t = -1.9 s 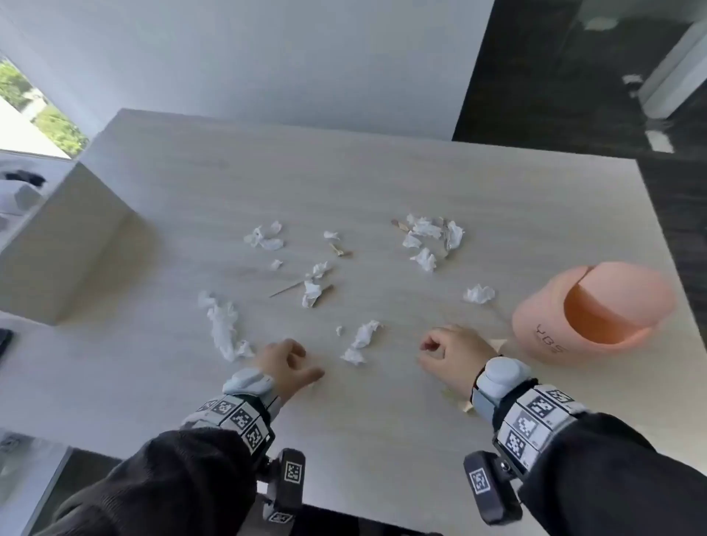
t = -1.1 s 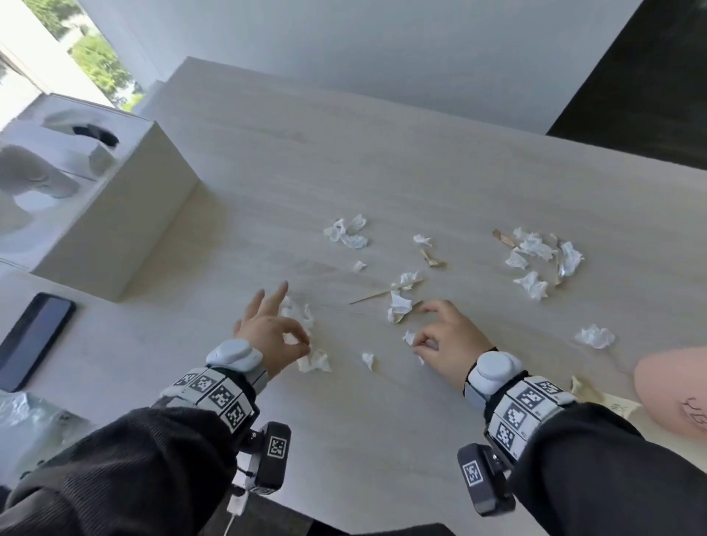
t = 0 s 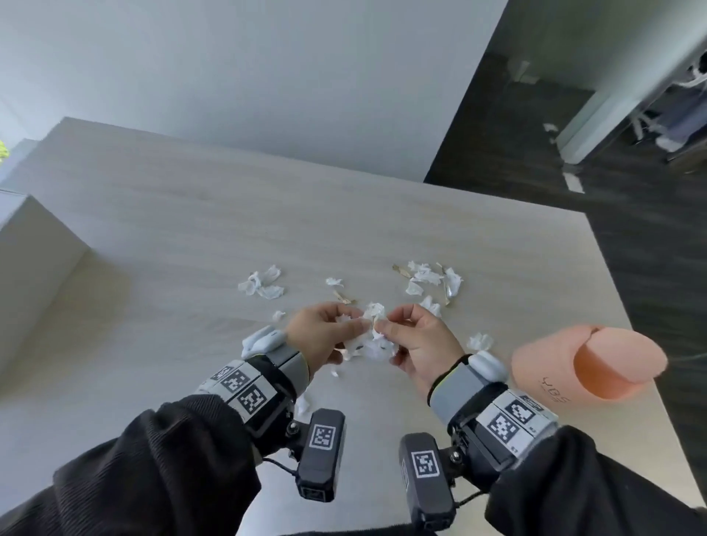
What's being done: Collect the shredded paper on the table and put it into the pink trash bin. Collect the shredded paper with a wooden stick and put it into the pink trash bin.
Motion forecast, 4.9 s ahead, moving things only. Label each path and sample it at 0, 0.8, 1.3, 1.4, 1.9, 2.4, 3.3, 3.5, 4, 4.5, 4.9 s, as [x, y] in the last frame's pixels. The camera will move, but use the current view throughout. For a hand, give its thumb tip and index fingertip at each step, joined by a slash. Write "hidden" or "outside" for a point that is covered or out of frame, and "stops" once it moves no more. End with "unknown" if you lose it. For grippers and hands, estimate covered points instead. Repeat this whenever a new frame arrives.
white shredded paper: [373, 332] [578, 341] [593, 364] [592, 365] hidden hidden hidden hidden hidden hidden hidden
white paper scraps: [343, 343] [343, 343] [343, 343] [343, 343] [343, 343] [343, 343] [343, 343] [343, 343] [343, 343] [343, 362] [339, 364]
left hand: [369, 323]/[362, 322] [597, 356]/[582, 334] [610, 374]/[602, 362] [605, 375]/[603, 365] [598, 375]/[611, 371] [546, 368]/[548, 366] [266, 405]/[249, 384] [295, 408]/[283, 378] [298, 387]/[295, 384] [260, 375]/[261, 377] [302, 388]/[299, 373]
right hand: [376, 325]/[391, 322] [609, 347]/[595, 345] [641, 363]/[648, 361] [642, 360]/[659, 373] [652, 361]/[657, 378] [664, 364]/[674, 358] [463, 354]/[465, 336] [446, 360]/[433, 355] [365, 366]/[356, 351] [351, 360]/[351, 358] [330, 381]/[336, 355]

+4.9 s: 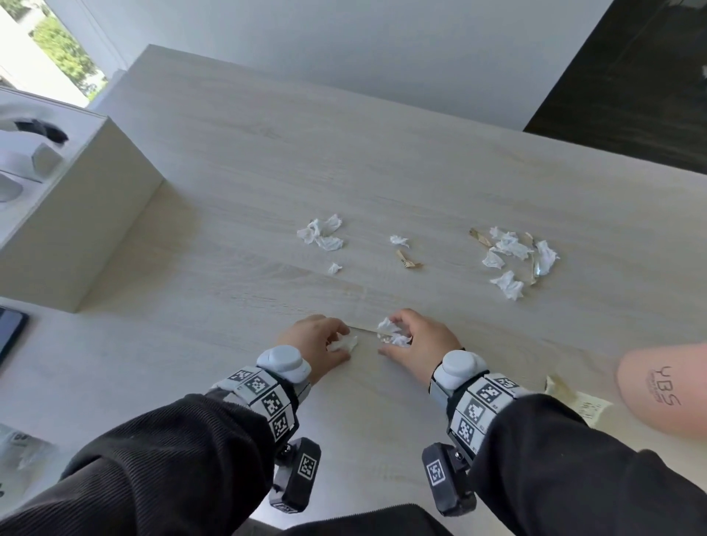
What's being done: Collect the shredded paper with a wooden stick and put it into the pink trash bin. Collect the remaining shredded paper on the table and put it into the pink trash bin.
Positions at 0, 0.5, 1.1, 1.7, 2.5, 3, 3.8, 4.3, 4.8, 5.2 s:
white paper scraps: [391, 330] [387, 339] [504, 366] [678, 407] outside outside hidden hidden hidden hidden
thin wooden stick: [363, 329] [383, 319] [492, 309] [701, 346] outside outside hidden hidden hidden hidden
left hand: [349, 349]/[347, 332] [380, 334]/[375, 331] [490, 347]/[499, 351] [675, 395]/[686, 396] outside outside [478, 340]/[485, 342] [358, 352]/[359, 345] [393, 349]/[402, 328] [410, 346]/[411, 347]
right hand: [379, 347]/[389, 321] [396, 336]/[401, 343] [488, 353]/[505, 363] outside outside outside [606, 366]/[600, 374] [491, 364]/[484, 366] [507, 404]/[507, 399] [510, 400]/[507, 404]

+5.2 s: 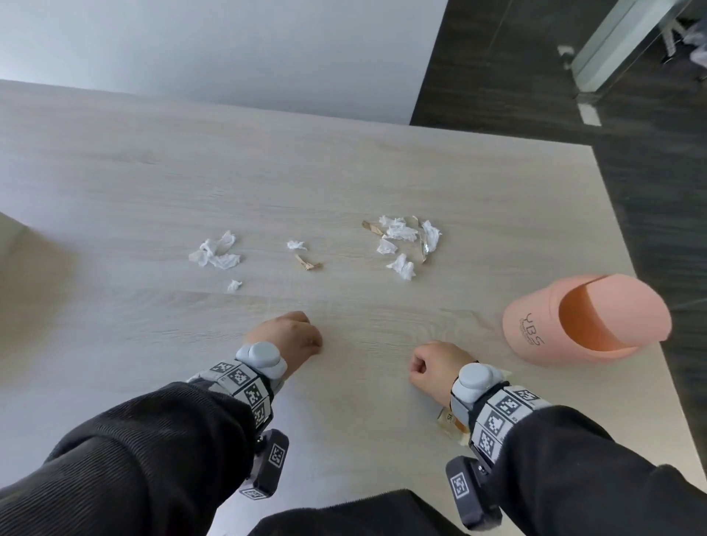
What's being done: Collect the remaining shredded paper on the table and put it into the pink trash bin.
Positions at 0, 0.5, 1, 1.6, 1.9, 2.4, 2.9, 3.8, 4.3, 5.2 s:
pile of white and brown paper shreds: [403, 239] [403, 239] [403, 239] [403, 239] [403, 239] [403, 239] [403, 239] [399, 239] [318, 258] [325, 289]
left hand: [319, 344]/[321, 345] [367, 316]/[367, 315] [468, 306]/[479, 307] [574, 334]/[584, 332] [591, 318]/[591, 313] [563, 304]/[574, 306] [456, 339]/[459, 341] [209, 272]/[195, 235] [273, 275]/[289, 246] [231, 318]/[254, 295]
right hand: [416, 372]/[414, 376] [411, 326]/[415, 323] [472, 304]/[492, 310] [593, 326]/[600, 328] [627, 341]/[629, 345] [594, 345]/[585, 354] [523, 377]/[521, 394] [399, 239]/[417, 222] [338, 274]/[336, 243] [374, 301]/[356, 285]

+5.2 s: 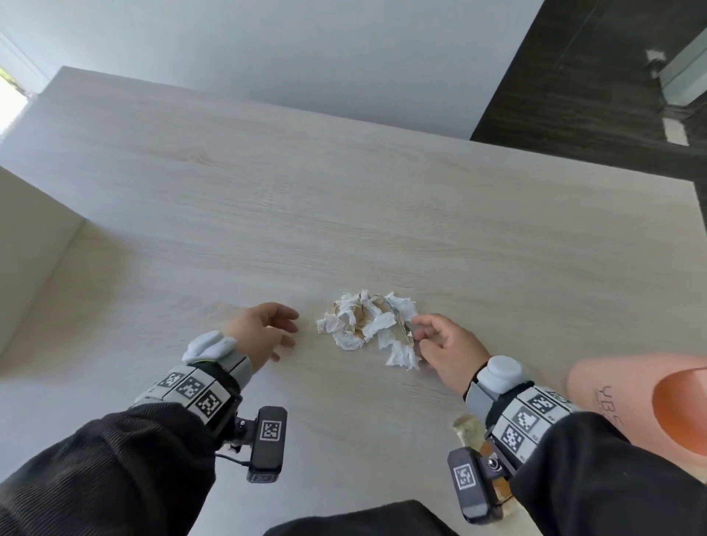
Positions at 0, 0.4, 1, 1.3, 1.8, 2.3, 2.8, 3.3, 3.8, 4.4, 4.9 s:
pile of white and brown paper shreds: [371, 323] [373, 320] [386, 346] [409, 354] [577, 393] outside outside [696, 435] hidden hidden hidden
left hand: [270, 339]/[296, 318] [328, 340]/[338, 285] [374, 349]/[378, 339] [401, 345]/[411, 334] [547, 378]/[570, 388] [701, 457]/outside [695, 432]/[705, 422] [691, 427]/[679, 419] [657, 422]/[687, 426] [470, 430]/[495, 427] [411, 399]/[399, 370]
right hand: [423, 343]/[406, 323] [384, 345]/[401, 288] [389, 343]/[386, 342] [416, 345]/[418, 333] [580, 384]/[563, 388] [702, 442]/outside outside outside outside [561, 474]/[548, 463] [514, 454]/[508, 454]

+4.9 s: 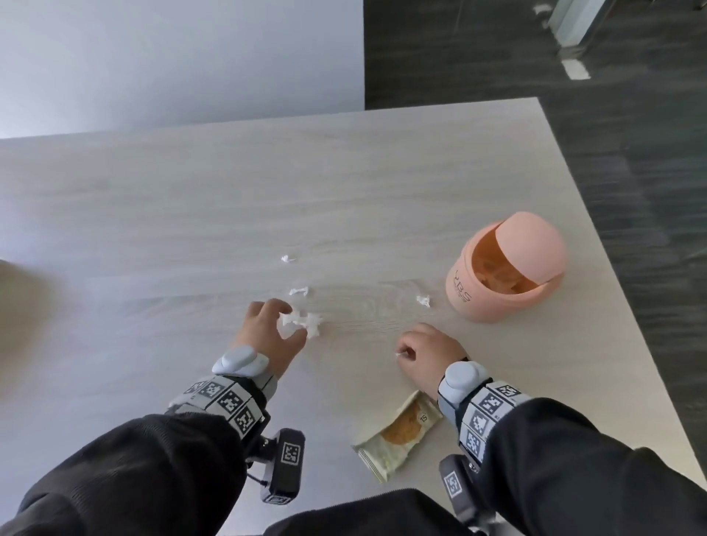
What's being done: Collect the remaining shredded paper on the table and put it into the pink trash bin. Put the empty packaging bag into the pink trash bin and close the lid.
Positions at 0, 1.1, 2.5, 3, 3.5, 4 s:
small white paper scraps: [302, 322] [274, 283] [439, 280] [509, 267] hidden hidden
left hand: [304, 330]/[291, 310] [293, 288]/[290, 291] [426, 288]/[432, 264] [484, 258]/[480, 257] [481, 264]/[484, 260] [372, 326]/[377, 330]
right hand: [404, 353]/[401, 356] [421, 325]/[419, 326] [438, 266]/[433, 270] [522, 281]/[504, 274] [522, 309]/[509, 316] [411, 382]/[415, 393]

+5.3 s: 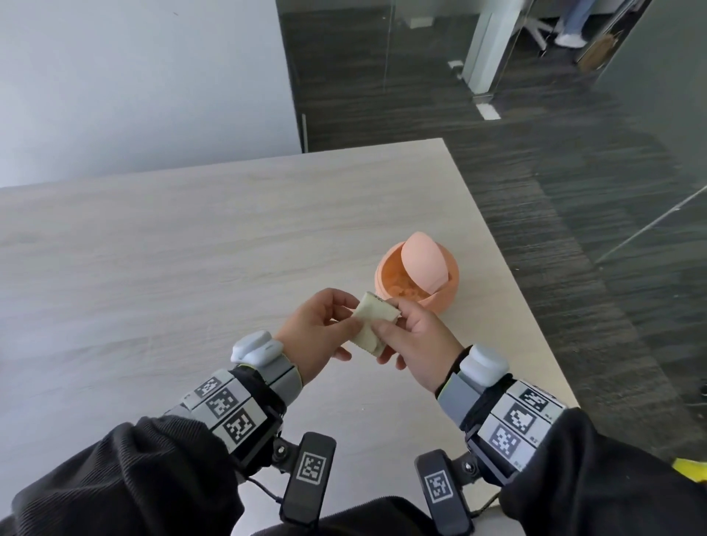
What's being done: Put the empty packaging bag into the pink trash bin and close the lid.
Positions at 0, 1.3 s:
empty yellow snack bag: [373, 322] [413, 277]
left hand: [356, 320]/[357, 307] [402, 282]/[386, 263]
right hand: [374, 318]/[369, 308] [444, 266]/[446, 237]

